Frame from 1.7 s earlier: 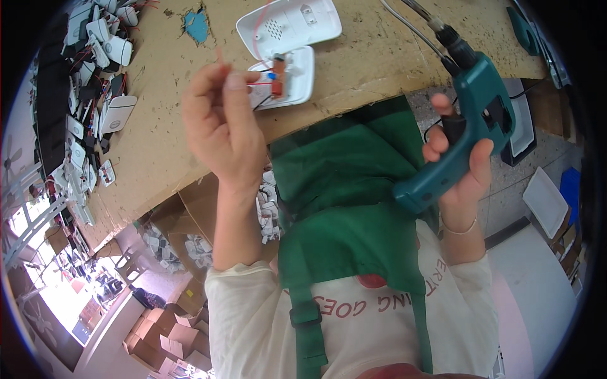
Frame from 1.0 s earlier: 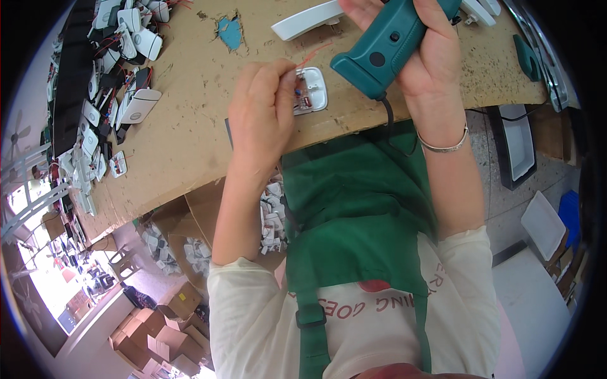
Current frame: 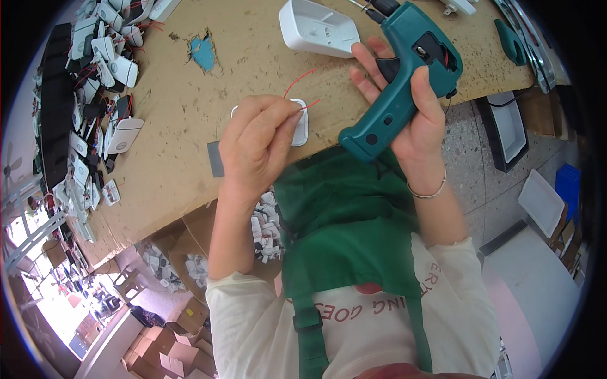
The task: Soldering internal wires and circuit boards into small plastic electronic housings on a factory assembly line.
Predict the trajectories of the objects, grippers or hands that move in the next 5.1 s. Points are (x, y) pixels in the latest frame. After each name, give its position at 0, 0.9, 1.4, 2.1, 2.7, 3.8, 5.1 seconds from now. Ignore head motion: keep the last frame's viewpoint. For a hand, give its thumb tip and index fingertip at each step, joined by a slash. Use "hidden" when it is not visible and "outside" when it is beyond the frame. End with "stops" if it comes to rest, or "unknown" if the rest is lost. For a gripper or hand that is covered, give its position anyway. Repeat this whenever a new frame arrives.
teal soldering gun: (417, 62) (393, 39) (389, 47) (478, 117) (446, 120) (438, 113) (439, 115)
white plastic housing shell: (320, 28) (292, 54) (285, 52) (302, 52) (308, 56) (313, 55) (312, 52)
white cover with wired circuit board: (292, 123) (310, 129) (248, 130) (307, 113) stops
left hand: (295, 117)/(294, 107) (306, 101)/(305, 94) (329, 94)/(325, 81) (285, 66)/(285, 61) stops
right hand: (430, 64)/(385, 36) (399, 39)/(348, 21) (431, 88)/(365, 25) (468, 177)/(450, 99) (421, 172)/(423, 126) (411, 168)/(421, 137) (410, 169)/(421, 141)

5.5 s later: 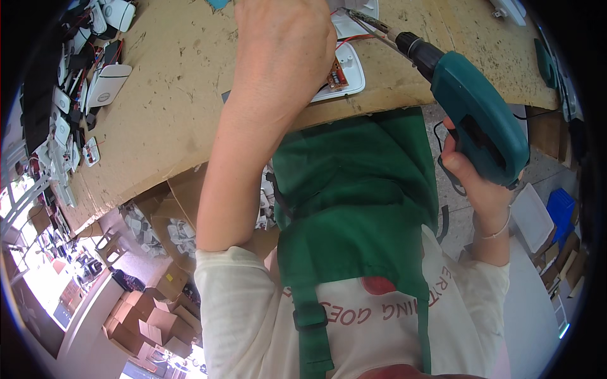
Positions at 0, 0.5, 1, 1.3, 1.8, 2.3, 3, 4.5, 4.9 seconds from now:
teal soldering gun: (476, 111) (473, 110) (475, 110) (481, 119) (520, 132) (517, 129) (522, 132) (488, 149) (465, 135)
white plastic housing shell: (349, 15) (348, 16) (348, 15) (349, 14) (349, 15) (352, 9) (312, 3) (332, 10) (337, 13)
white cover with wired circuit board: (340, 74) (340, 74) (340, 74) (340, 74) (340, 74) (307, 74) (262, 78) (342, 73) (340, 74)
left hand: (324, 15)/(320, 17) (319, 17)/(318, 19) (323, 17)/(320, 17) (323, 14)/(319, 16) (322, 17)/(318, 19) (387, 17)/(374, 8) (341, 58)/(345, 54) (327, 21)/(317, 12) (315, 18)/(318, 10)
right hand: (438, 158)/(453, 124) (433, 159)/(449, 130) (433, 159)/(449, 130) (442, 166)/(454, 129) (505, 186)/(494, 105) (508, 185)/(485, 105) (511, 186)/(494, 105) (458, 192)/(468, 125) (421, 174)/(443, 119)

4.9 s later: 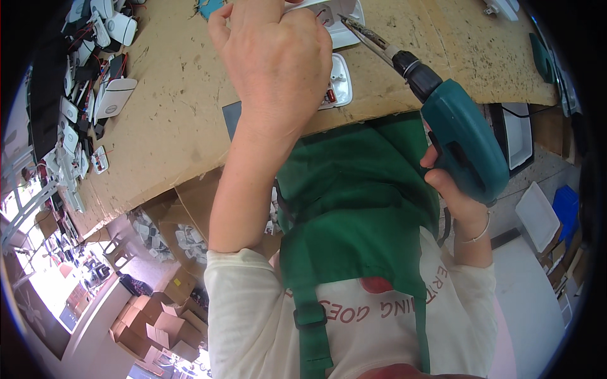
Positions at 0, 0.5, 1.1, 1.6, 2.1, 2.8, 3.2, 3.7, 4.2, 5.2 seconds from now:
teal soldering gun: (463, 135) (460, 126) (461, 120) (461, 117) (462, 118) (471, 120) (468, 117) (470, 116) (471, 121) (493, 148)
white plastic housing shell: (330, 22) (331, 21) (339, 22) (339, 23) (341, 23) (348, 22) (345, 22) (351, 21) (346, 22) (337, 19)
left hand: (310, 28)/(311, 20) (311, 24)/(311, 18) (311, 22)/(313, 17) (311, 22)/(312, 22) (315, 23)/(314, 19) (319, 21)/(318, 19) (318, 22)/(317, 21) (329, 17)/(326, 14) (329, 17)/(327, 14) (306, 18)/(305, 17)
right hand: (420, 176)/(441, 121) (416, 168)/(440, 110) (422, 164)/(432, 125) (418, 166)/(448, 101) (418, 166)/(451, 98) (428, 168)/(446, 134) (427, 169)/(443, 124) (427, 167)/(455, 107) (427, 170)/(447, 125) (445, 198)/(469, 129)

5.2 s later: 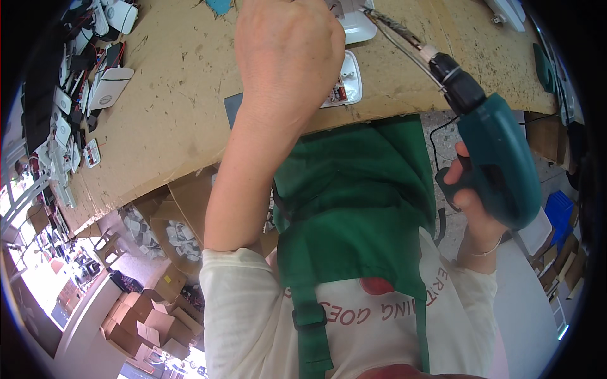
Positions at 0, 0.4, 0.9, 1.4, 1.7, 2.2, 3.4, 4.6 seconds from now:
teal soldering gun: (495, 154) (513, 157) (520, 147) (511, 126) (509, 114) (509, 111) hidden (437, 38)
white plastic housing shell: (351, 19) (346, 18) (145, 153) hidden hidden hidden hidden hidden
white cover with wired circuit board: (344, 81) (344, 81) (204, 188) hidden hidden hidden hidden hidden
white plastic housing shell: hidden hidden hidden outside outside outside hidden (325, 15)
white cover with wired circuit board: hidden hidden hidden hidden hidden hidden (239, 64) (344, 86)
left hand: (320, 15)/(319, 14) (327, 19)/(321, 14) (162, 152)/(141, 131) (229, 201)/(225, 189) outside outside (196, 55)/(194, 40) (334, 57)/(346, 37)
right hand: (448, 202)/(472, 135) (473, 200)/(495, 128) (501, 186)/(502, 120) (500, 161)/(484, 100) (507, 152)/(482, 94) (507, 147)/(480, 86) unknown

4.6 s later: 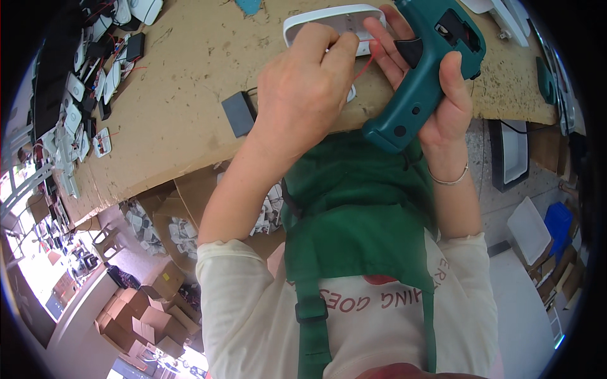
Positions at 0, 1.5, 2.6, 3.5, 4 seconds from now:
teal soldering gun: (436, 49) (432, 72) (484, 144) (470, 127) (466, 122)
white plastic housing shell: (334, 27) (335, 25) (348, 32) (357, 36) (357, 35)
left hand: (340, 65)/(352, 47) (355, 68)/(371, 57) (328, 31)/(332, 25) (352, 23)/(352, 22) (326, 29)/(329, 25)
right hand: (466, 64)/outside (473, 93)/(394, 52) (462, 184)/(464, 126) (430, 167)/(443, 131) (426, 165)/(438, 135)

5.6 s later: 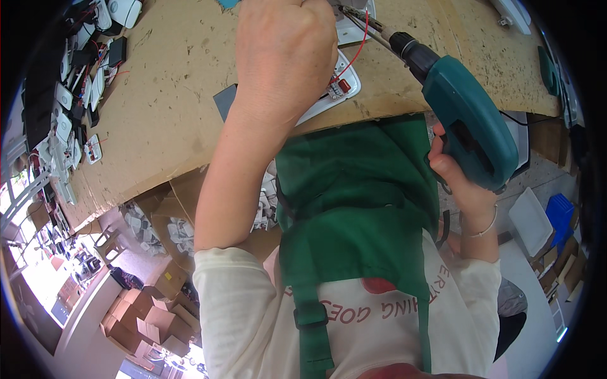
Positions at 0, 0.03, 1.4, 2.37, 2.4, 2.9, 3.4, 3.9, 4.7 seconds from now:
teal soldering gun: (469, 116) (468, 116) (472, 118) (467, 116) (466, 116) (466, 116) (469, 121) (487, 152) (467, 117)
left hand: (325, 11)/(326, 10) (321, 13)/(324, 12) (334, 6)/(337, 4) (318, 14)/(322, 11) (319, 14)/(322, 11) (318, 14)/(323, 9) (324, 9)/(327, 7) (327, 5)/(329, 0) (322, 10)/(325, 6)
right hand: (421, 162)/(434, 133) (421, 162)/(434, 133) (425, 162)/(439, 138) (423, 162)/(436, 121) (423, 162)/(436, 122) (418, 162)/(436, 142) (422, 165)/(437, 141) (444, 190)/(458, 136) (420, 161)/(434, 130)

